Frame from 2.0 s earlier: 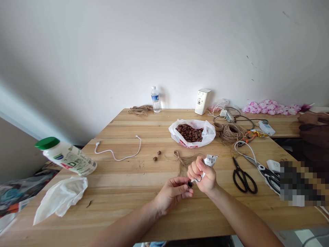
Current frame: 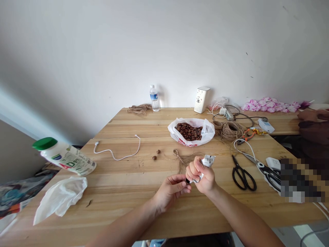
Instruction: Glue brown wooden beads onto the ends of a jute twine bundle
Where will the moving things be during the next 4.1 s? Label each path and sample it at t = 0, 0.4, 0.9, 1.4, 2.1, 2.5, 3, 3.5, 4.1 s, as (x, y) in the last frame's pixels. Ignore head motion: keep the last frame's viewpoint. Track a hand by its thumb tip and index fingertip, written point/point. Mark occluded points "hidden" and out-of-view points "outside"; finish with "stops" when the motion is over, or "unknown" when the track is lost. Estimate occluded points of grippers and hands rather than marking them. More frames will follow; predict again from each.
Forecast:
glue tube: (203, 169) (202, 167) (202, 169) (203, 168) (205, 168) (211, 162) (213, 157) (216, 160) (216, 160)
brown wooden bead half: (188, 181) (189, 184) (189, 185) (187, 181) (190, 184) (188, 181) (156, 154) (160, 160) (159, 160)
left hand: (186, 184)/(189, 178) (188, 184)/(189, 180) (188, 184)/(189, 181) (186, 183)/(187, 178) (188, 187)/(189, 182) (186, 183)/(187, 177) (153, 156)/(155, 153) (159, 161)/(159, 159) (158, 161)/(158, 159)
right hand: (197, 161)/(201, 171) (195, 161)/(199, 171) (195, 162)/(199, 172) (197, 161)/(201, 171) (198, 161)/(201, 170) (208, 154)/(209, 163) (210, 159)/(213, 157) (180, 166)/(181, 168) (177, 168)/(179, 170)

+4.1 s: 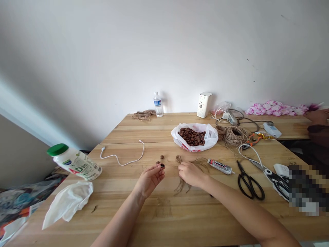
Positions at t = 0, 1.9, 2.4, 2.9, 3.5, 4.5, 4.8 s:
left hand: (161, 167)/(162, 165) (160, 168)/(162, 166) (161, 169)/(164, 165) (166, 170)/(168, 167) stops

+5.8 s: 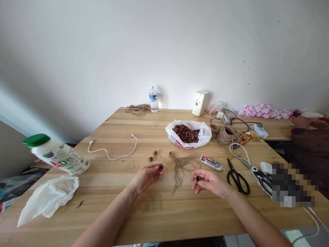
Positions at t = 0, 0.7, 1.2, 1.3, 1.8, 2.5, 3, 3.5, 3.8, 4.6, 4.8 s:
brown wooden bead half: (198, 178) (196, 179) (173, 168) (167, 167) (164, 169) (165, 169) (166, 171) (165, 171) (163, 171) stops
right hand: (197, 183)/(193, 176) (199, 183)/(192, 172) (172, 171)/(169, 167) (169, 170)/(164, 167) (165, 172)/(161, 170) (168, 172)/(164, 169) (167, 174)/(164, 171) (166, 175)/(163, 170) (165, 175)/(162, 167) (180, 171)/(178, 163) (181, 168)/(179, 162)

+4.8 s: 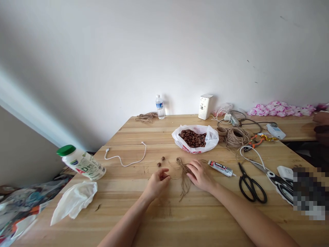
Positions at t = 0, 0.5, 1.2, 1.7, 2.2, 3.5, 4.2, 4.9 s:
brown wooden bead half: (169, 177) (163, 171) (164, 170) (163, 170) (163, 171) (164, 170) (166, 173) (165, 173)
brown wooden bead half: (169, 177) (164, 171) (164, 170) (164, 170) (164, 171) (165, 170) (166, 173) (166, 173)
left hand: (171, 177)/(170, 170) (164, 167)/(158, 166) (164, 166)/(160, 163) (164, 166)/(160, 164) (164, 167)/(160, 164) (164, 167)/(160, 164) (165, 170)/(159, 167) (165, 169)/(159, 167)

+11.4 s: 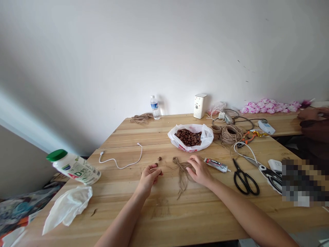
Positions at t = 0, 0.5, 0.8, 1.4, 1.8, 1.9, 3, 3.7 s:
right hand: (188, 168)/(187, 162) (184, 158)/(178, 159) (178, 159)/(177, 161) (180, 159)/(180, 159) (178, 166)/(176, 166) (174, 184)/(171, 179) (188, 173)/(184, 166) (191, 164)/(192, 171)

